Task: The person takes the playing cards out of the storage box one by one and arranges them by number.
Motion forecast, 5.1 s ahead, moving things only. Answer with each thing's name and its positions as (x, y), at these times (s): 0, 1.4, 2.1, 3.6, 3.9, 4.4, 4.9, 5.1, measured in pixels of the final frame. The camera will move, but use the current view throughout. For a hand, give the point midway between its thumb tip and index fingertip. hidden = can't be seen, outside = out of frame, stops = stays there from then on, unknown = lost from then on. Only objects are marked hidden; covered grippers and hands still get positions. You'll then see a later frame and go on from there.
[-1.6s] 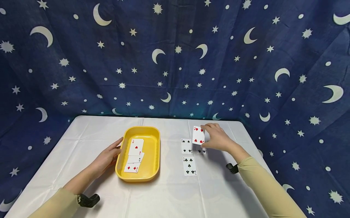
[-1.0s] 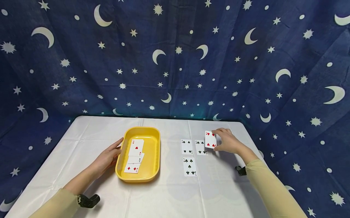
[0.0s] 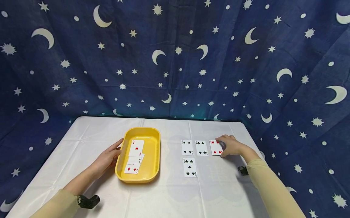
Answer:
right hand: (220, 149) (219, 150) (220, 148) (151, 142) (143, 144) (139, 146) (140, 153) (140, 152)

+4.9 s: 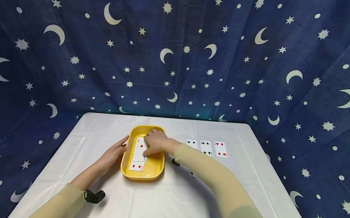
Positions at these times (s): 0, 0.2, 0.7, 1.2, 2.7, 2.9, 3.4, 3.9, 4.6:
ace of hearts playing card: (142, 146) (141, 146) (141, 146) (142, 146) (168, 136) (177, 138) (190, 149) (195, 165) (198, 187)
right hand: (146, 151) (145, 150) (145, 150) (146, 151) (170, 137) (180, 138) (193, 149) (198, 166) (201, 187)

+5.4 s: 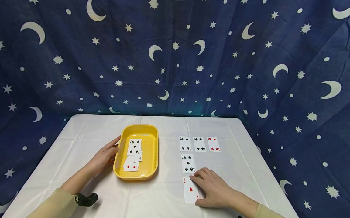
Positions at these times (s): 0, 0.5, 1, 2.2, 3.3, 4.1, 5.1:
right hand: (194, 190) (194, 191) (194, 190) (172, 159) (140, 141) (139, 149) (138, 150)

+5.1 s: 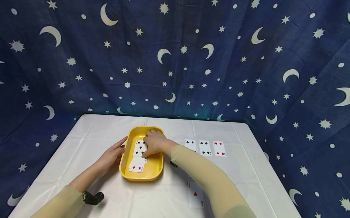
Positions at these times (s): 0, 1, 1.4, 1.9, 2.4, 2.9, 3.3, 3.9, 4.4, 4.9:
five of spades playing card: (141, 148) (142, 146) (146, 140) (158, 140) (177, 144) (197, 155) (207, 162) (210, 168) stops
right hand: (144, 151) (145, 148) (148, 141) (161, 140) (180, 145) (200, 156) (211, 164) (214, 169) stops

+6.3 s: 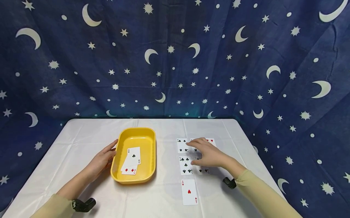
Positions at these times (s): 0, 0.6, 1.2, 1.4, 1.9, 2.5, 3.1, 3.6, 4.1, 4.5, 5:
ace of clubs playing card: (133, 156) (133, 156) (133, 156) (133, 156) (133, 156) (134, 156) (134, 156) (133, 155) (138, 149) (156, 146) (179, 153)
right hand: (190, 154) (155, 150) (140, 152) (138, 153) (137, 156) (137, 159) (138, 160) (137, 157) (142, 150) (159, 146) (183, 154)

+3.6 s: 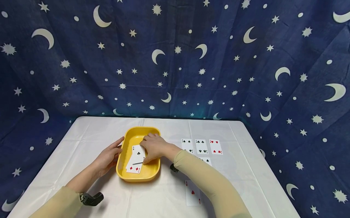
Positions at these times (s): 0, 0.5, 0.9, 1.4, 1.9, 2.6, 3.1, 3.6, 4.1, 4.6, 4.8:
ace of clubs playing card: (138, 153) (143, 147) (161, 146) (184, 153) (203, 167) (213, 185) (213, 190) stops
right hand: (142, 156) (147, 149) (164, 146) (188, 155) (207, 169) (217, 186) (218, 192) stops

